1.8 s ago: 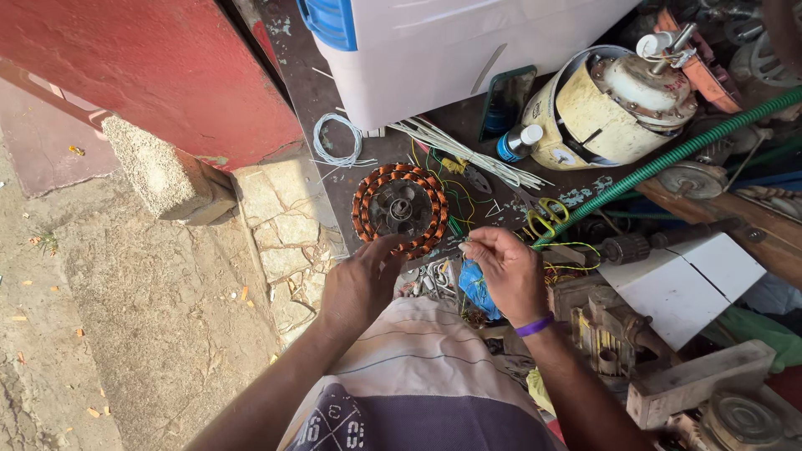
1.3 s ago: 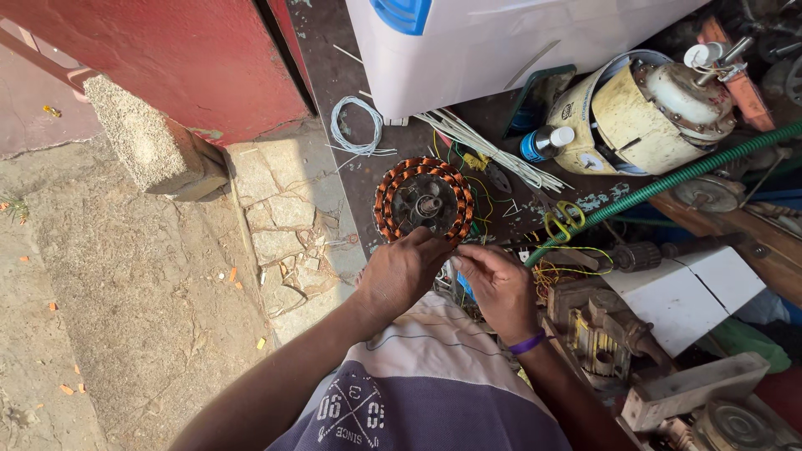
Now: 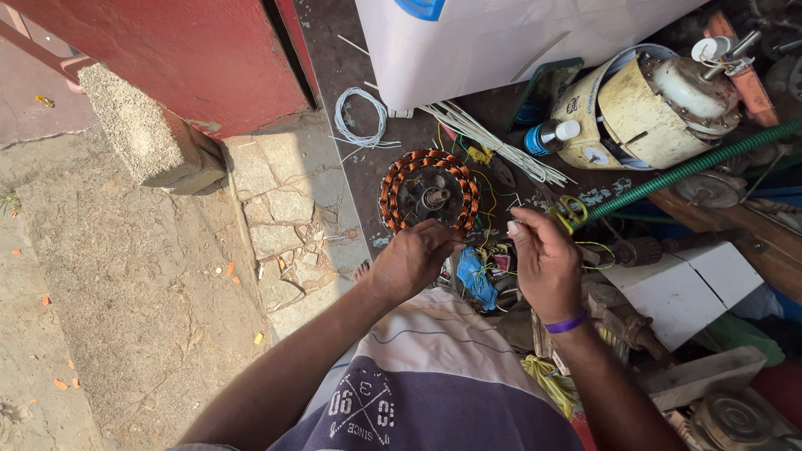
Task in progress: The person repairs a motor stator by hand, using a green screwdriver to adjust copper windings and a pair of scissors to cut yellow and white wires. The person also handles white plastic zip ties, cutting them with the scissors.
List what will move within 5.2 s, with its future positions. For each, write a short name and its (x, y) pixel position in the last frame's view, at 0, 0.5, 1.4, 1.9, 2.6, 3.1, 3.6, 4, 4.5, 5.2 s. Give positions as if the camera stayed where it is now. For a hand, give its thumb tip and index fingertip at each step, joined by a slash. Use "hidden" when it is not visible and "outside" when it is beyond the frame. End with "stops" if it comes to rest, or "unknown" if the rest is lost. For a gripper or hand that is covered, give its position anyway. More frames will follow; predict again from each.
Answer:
left hand: (456, 247)/(458, 238) (457, 247)/(460, 237) (458, 244)/(458, 237) (451, 241)/(453, 232) (445, 237)/(446, 226) (431, 249)/(429, 224) (431, 252)/(434, 225) (432, 256)/(433, 229) (430, 256)/(430, 228) (429, 257)/(428, 234)
right hand: (515, 226)/(516, 210) (485, 233)/(490, 213) (475, 237)/(473, 226) (473, 232)/(486, 210) (458, 234)/(490, 202) (451, 235)/(483, 200) (445, 237)/(473, 205) (446, 241)/(470, 216) (443, 242)/(463, 220) (444, 240)/(466, 226)

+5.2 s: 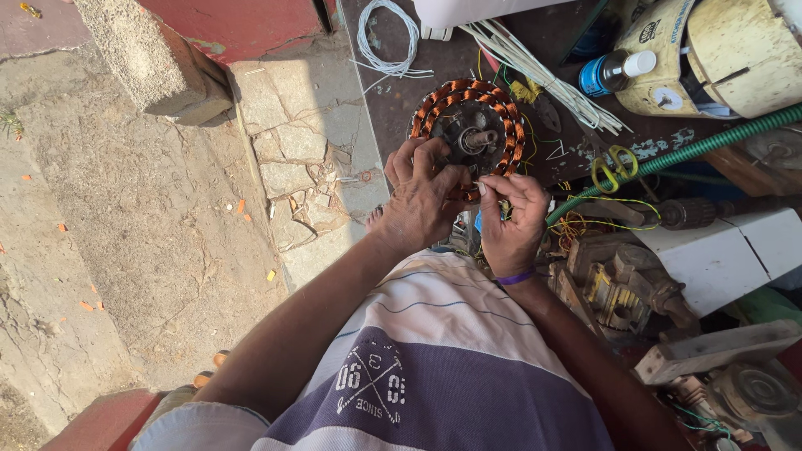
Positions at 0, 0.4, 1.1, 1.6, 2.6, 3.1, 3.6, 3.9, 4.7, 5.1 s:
left hand: (464, 209)/(466, 184) (464, 207)/(468, 182) (469, 210)/(472, 177) (438, 240)/(444, 215) (437, 172)/(430, 167) (424, 198)/(424, 185) (473, 204)/(474, 195) (475, 209)/(475, 197) (476, 197)/(479, 187) (481, 200)/(484, 187)
right hand: (482, 192)/(512, 177) (480, 189)/(506, 178) (518, 197)/(536, 178) (549, 150)/(556, 152) (452, 180)/(462, 178) (471, 183)/(475, 184) (507, 200)/(510, 190) (497, 216)/(492, 196) (518, 186)/(526, 166) (512, 184)/(514, 167)

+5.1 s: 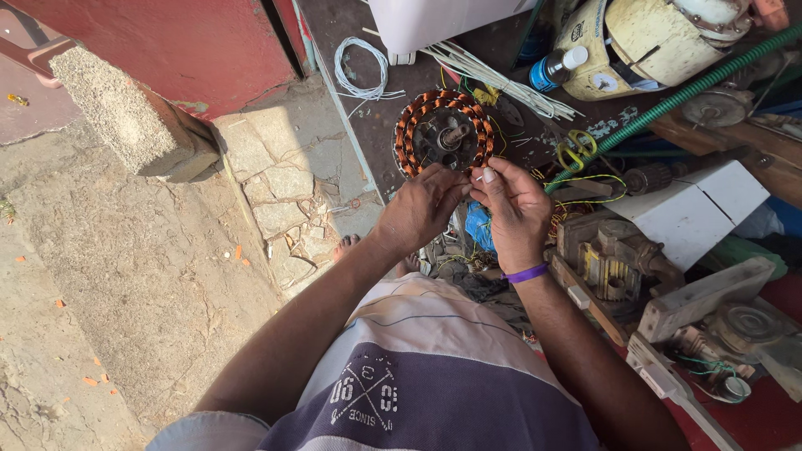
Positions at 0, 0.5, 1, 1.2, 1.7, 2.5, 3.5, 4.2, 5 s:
copper-wound motor stator: (444, 137) (444, 137) (444, 137) (444, 137) (444, 137) (446, 146) (449, 143) (444, 159) (444, 159)
green-handled screwdriver: (492, 168) (492, 168) (492, 168) (492, 168) (492, 168) (492, 168) (492, 168) (492, 168) (538, 173)
left hand: (464, 192)/(465, 181) (466, 193)/(464, 182) (467, 194)/(466, 182) (467, 194)/(467, 183) (462, 196)/(462, 176) (442, 202)/(443, 166) (444, 208)/(440, 171) (424, 234)/(423, 217) (446, 209)/(452, 189)
right hand: (489, 174)/(488, 160) (490, 175)/(488, 163) (491, 176)/(490, 163) (488, 177)/(487, 165) (482, 183)/(491, 163) (460, 183)/(490, 146) (449, 183)/(477, 145) (511, 171)/(516, 164) (518, 178)/(532, 164)

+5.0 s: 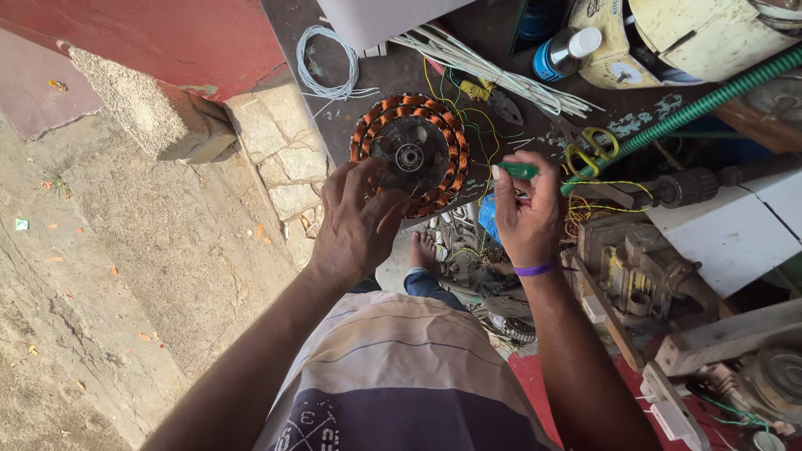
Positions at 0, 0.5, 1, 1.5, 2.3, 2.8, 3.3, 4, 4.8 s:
copper-wound motor stator: (409, 155) (418, 160) stops
green-handled screwdriver: (518, 170) (573, 277) (498, 265) (411, 225) (482, 230) (524, 186) (438, 172) (442, 168) (445, 168)
left hand: (403, 211)/(405, 191) (403, 217)/(404, 197) (402, 220)/(406, 198) (400, 221)/(409, 195) (402, 219)/(406, 200) (401, 219)/(409, 199) (408, 224)/(416, 198) (407, 222)/(422, 196) (412, 222)/(424, 208)
right hand: (498, 174)/(513, 159) (489, 244)/(521, 240) (437, 231)/(456, 228) (425, 227)/(415, 208) (433, 215)/(436, 211) (471, 218)/(471, 214) (418, 204)/(421, 204) (428, 200)/(431, 203) (431, 201)/(435, 197)

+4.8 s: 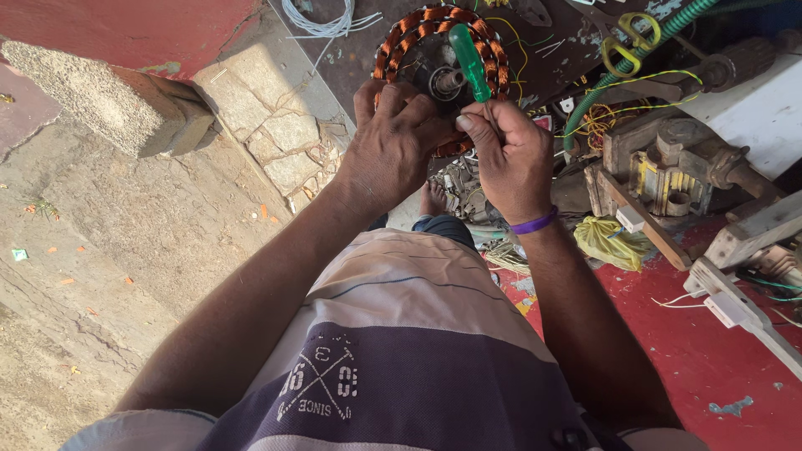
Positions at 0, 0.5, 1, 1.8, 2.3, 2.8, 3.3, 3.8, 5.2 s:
copper-wound motor stator: (442, 79) (446, 78) (455, 78) (466, 73) (465, 74) (461, 75) (463, 75) (463, 78) (469, 80)
green-handled screwdriver: (475, 75) (457, 99) (445, 110) (456, 103) (471, 97) (465, 95) (462, 103) (464, 104) (470, 93)
left hand: (445, 148)/(455, 131) (453, 154)/(454, 123) (441, 166)/(439, 123) (430, 157)/(436, 122) (437, 162)/(437, 123) (439, 169)/(436, 131) (439, 167)/(438, 131) (439, 170)/(437, 133) (449, 174)/(448, 137)
right hand: (465, 117)/(467, 114) (460, 138)/(467, 120) (459, 139)/(473, 109) (463, 138)/(485, 112) (466, 136)/(491, 106) (461, 131)/(483, 108) (463, 135)/(484, 110) (467, 134)/(487, 114) (465, 132)/(478, 114)

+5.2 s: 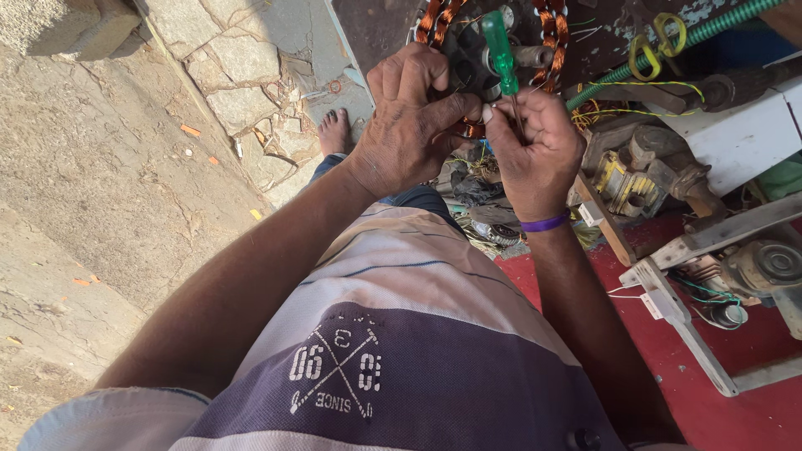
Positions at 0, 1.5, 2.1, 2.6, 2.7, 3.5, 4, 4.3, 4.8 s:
copper-wound motor stator: (493, 53) (485, 48) (461, 35) (452, 29) stops
green-handled screwdriver: (504, 68) (517, 77) (584, 45) outside stops
left hand: (466, 153)/(479, 112) (458, 150)/(466, 96) (465, 95)/(461, 77) (466, 162)/(461, 155) (467, 164)/(463, 158) (454, 164)/(456, 154) (457, 159)/(459, 148) (459, 122)/(453, 103) (476, 91)/(482, 76)
right hand: (491, 110)/(510, 93) (503, 127)/(510, 104) (573, 95)/(576, 85) (542, 85)/(544, 76) (497, 128)/(486, 124) (460, 126)/(453, 134) (458, 123)/(447, 128) (499, 88)/(504, 61) (495, 101)/(500, 94)

